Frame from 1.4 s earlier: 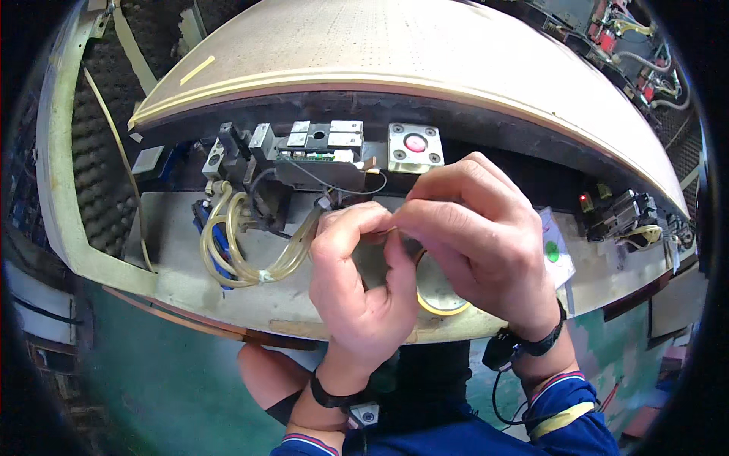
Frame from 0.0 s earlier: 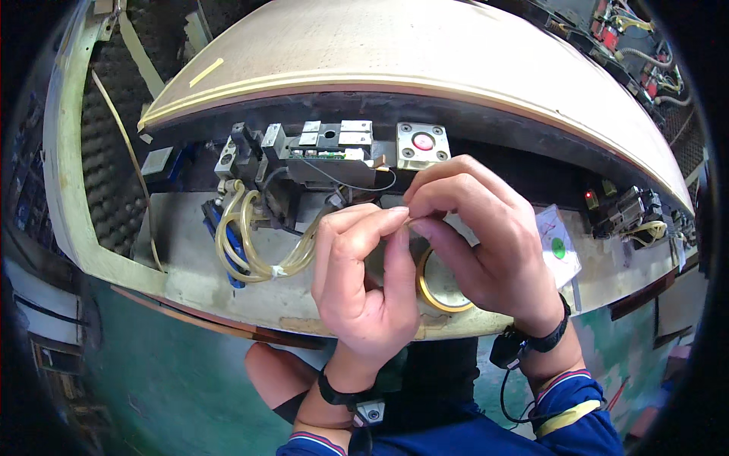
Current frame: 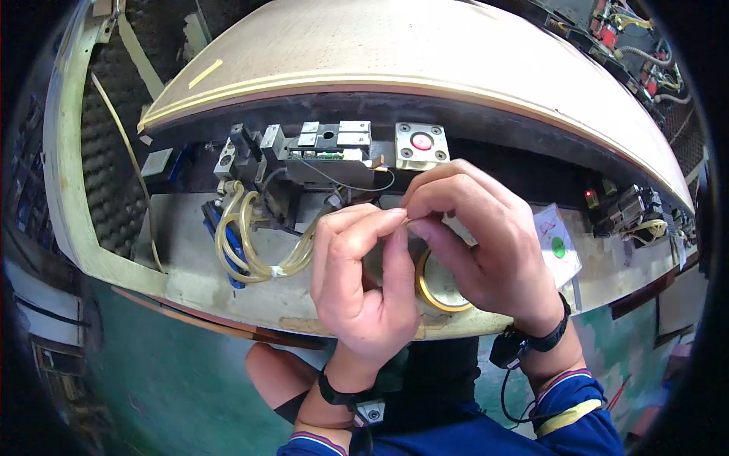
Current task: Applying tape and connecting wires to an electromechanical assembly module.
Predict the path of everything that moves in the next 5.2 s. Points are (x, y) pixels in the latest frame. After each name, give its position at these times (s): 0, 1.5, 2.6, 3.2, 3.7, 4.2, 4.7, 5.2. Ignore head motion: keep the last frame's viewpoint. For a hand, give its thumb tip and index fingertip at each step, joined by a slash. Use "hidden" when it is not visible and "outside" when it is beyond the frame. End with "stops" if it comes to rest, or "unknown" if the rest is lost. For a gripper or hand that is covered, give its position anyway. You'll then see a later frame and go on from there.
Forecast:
small rolled strip of yellow tape: (407, 222) (385, 230) (496, 303) (430, 202) (421, 203) (378, 222) (410, 190) (415, 175)
flat steel blade: (576, 294) (576, 294) (576, 294) (576, 294) (576, 294) (576, 294) (576, 294) (577, 280)
left hand: (395, 231)/(390, 216) (367, 230)/(371, 223) (395, 227)/(380, 188) (398, 297)/(397, 294) (410, 251)/(415, 209) (368, 224)/(378, 219) (402, 205)/(403, 191) (410, 190)/(408, 177)
right hand: (419, 227)/(418, 211) (412, 246)/(424, 232) (491, 317)/(498, 305) (452, 202)/(451, 187) (419, 217)/(424, 205) (472, 270)/(481, 258) (571, 285)/(582, 276) (577, 281)/(586, 271)

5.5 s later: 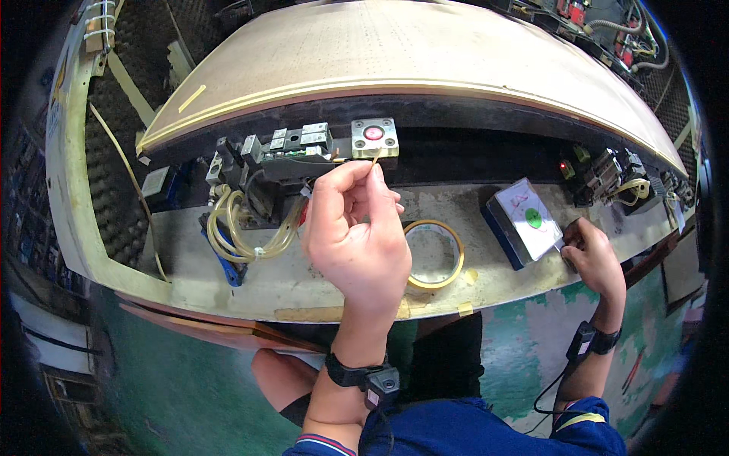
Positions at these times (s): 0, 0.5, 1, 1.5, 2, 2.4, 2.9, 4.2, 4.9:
small rolled strip of yellow tape: (376, 158) (379, 157) (381, 149) (384, 148) (378, 149) (385, 189) (398, 210) (392, 179) (398, 181)
flat steel blade: (563, 249) (565, 193) (366, 150) (354, 149) (378, 105) (355, 59) (376, 87) (346, 98) (335, 110)
left hand: (373, 172)/(368, 164) (378, 170)/(371, 163) (380, 161)/(374, 155) (381, 163)/(372, 154) (375, 165)/(366, 154) (386, 208)/(373, 190) (398, 218)/(385, 211) (396, 192)/(348, 206) (404, 201)/(376, 185)
right hand: (566, 253)/(574, 244) (566, 206)/(573, 185) (417, 168)/(423, 158) (405, 169)/(417, 160) (429, 153)/(434, 146) (443, 155)/(441, 133) (456, 170)/(449, 147) (443, 180)/(430, 152) (432, 192)/(420, 165)

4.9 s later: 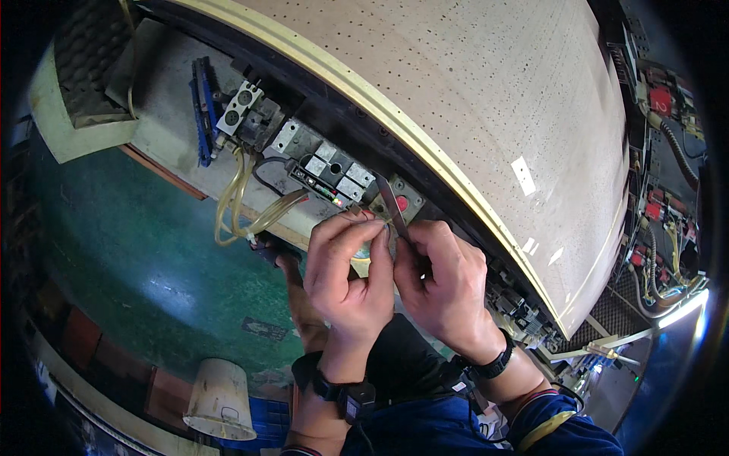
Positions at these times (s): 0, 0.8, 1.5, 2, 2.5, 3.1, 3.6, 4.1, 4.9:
small rolled strip of yellow tape: (387, 222) (391, 220) (388, 221) (389, 219) (388, 221) (389, 225) (394, 224) (337, 235) (335, 231)
flat steel blade: (392, 206) (403, 198) (390, 204) (392, 201) (389, 202) (388, 202) (389, 197) (440, 270) (387, 265)
left hand: (378, 232)/(371, 218) (374, 229)/(380, 218) (373, 229)/(379, 219) (371, 229)/(380, 218) (372, 229)/(379, 219) (374, 232)/(379, 220) (374, 233)/(382, 218) (328, 238)/(331, 226) (323, 238)/(321, 221)
right hand: (397, 250)/(408, 238) (401, 254)/(416, 240) (392, 256)/(406, 242) (395, 254)/(407, 239) (392, 252)/(405, 240) (397, 256)/(400, 241) (397, 253)/(401, 245) (417, 291)/(422, 291) (406, 294)/(409, 284)

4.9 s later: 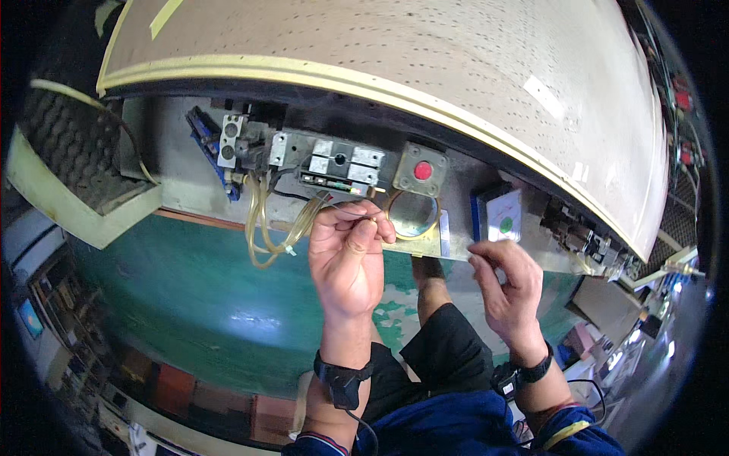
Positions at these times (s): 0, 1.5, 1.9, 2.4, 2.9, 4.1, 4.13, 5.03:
small rolled strip of yellow tape: (374, 218) (372, 177) (386, 171) (373, 176) (373, 173) (371, 166) (372, 166) (388, 179)
left hand: (364, 228)/(357, 212) (191, 159)/(186, 147) (203, 158)/(204, 161) (197, 164)/(198, 155) (197, 164)/(197, 153) (199, 165)/(200, 169) stops
right hand: (469, 260)/(470, 248) (381, 183)/(391, 186) (402, 173)/(409, 183) (385, 191)/(396, 186) (384, 183)/(395, 184) (379, 171)/(389, 184) (379, 171)/(390, 184) (404, 182)/(411, 189)

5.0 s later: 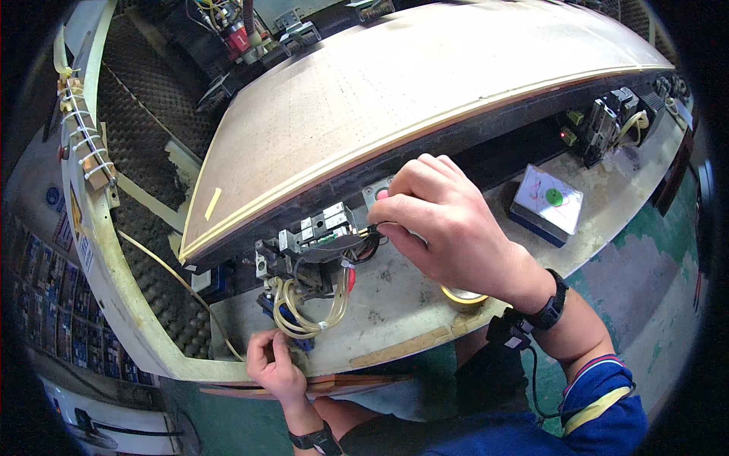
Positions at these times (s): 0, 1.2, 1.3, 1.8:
right hand: (391, 226)/(390, 220) (381, 235)/(377, 226) (381, 235)/(381, 227) (376, 235)/(374, 226)

